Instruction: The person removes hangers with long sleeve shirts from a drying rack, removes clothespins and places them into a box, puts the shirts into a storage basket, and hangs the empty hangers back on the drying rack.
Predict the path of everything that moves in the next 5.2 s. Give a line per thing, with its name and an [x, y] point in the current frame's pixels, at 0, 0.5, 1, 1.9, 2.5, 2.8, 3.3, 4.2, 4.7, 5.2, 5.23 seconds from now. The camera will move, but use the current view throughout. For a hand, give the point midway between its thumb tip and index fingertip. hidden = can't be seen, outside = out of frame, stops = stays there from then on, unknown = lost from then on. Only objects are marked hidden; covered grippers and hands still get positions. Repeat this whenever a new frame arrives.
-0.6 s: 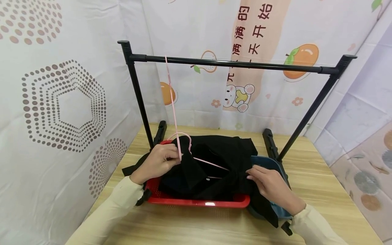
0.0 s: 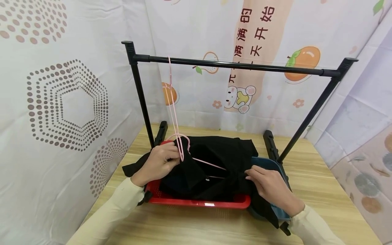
pink clothes hanger: [188, 163] [184, 160] [183, 161] [185, 159] [184, 158] [185, 153] [181, 156] stops
left hand: [178, 163] [169, 160] [167, 164] [171, 163] [168, 162] [169, 158] [169, 163] [165, 156] [161, 155] stops
right hand: [246, 179] [257, 172] [256, 168] [249, 159] [251, 158] [253, 154] [256, 148] [244, 160] [247, 166] [243, 169] [243, 169]

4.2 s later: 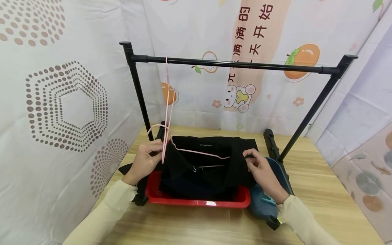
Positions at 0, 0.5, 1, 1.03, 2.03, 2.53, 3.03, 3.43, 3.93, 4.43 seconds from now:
right hand: [243, 159] [246, 166] [242, 168] [242, 168] unknown

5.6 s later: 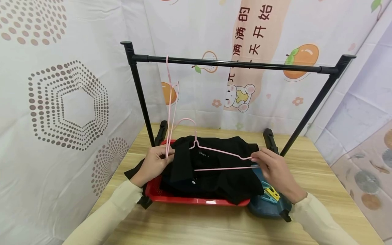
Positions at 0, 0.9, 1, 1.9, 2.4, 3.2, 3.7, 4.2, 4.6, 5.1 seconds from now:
pink clothes hanger: [197, 153] [209, 151] [212, 150] [221, 146] [223, 145] [234, 140] [236, 138] [245, 127] [253, 111] [279, 98]
left hand: [175, 157] [175, 164] [175, 165] [169, 161] [166, 159] [162, 164] [162, 168] [151, 170] [150, 172] [150, 173]
right hand: [252, 160] [267, 158] [269, 158] [279, 158] [279, 159] [287, 159] [289, 159] [297, 152] [307, 139] [330, 133]

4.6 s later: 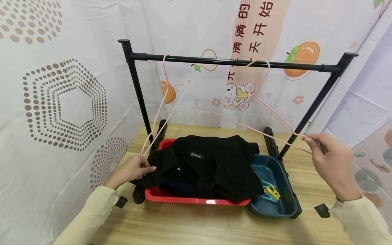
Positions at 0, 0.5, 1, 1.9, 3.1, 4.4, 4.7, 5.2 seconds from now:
pink clothes hanger: [253, 110] [278, 97] [267, 105] [270, 104] [266, 108] stops
left hand: [149, 172] [149, 173] [149, 173] [148, 174] [145, 161] [154, 159] [159, 147] [169, 142]
right hand: [308, 139] [332, 132] [321, 137] [297, 156] [254, 188] [230, 166] [243, 144] [238, 152]

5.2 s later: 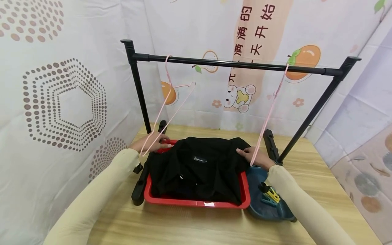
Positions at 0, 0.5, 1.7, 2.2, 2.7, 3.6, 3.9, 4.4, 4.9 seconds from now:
left hand: [169, 143] [173, 151] [159, 188] [159, 179] [175, 145] [180, 152] [181, 144] [161, 177] [165, 189]
right hand: [238, 154] [240, 154] [223, 195] [226, 184] [245, 153] [239, 149] [232, 157] [230, 196] [226, 197]

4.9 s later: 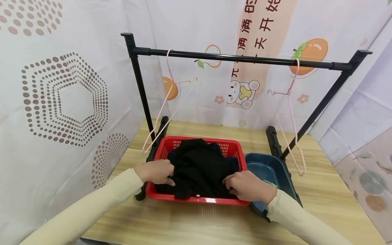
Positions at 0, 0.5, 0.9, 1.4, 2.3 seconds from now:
left hand: [166, 186] [168, 186] [180, 175] [183, 183] [181, 178]
right hand: [228, 194] [227, 195] [222, 193] [216, 185] [217, 188]

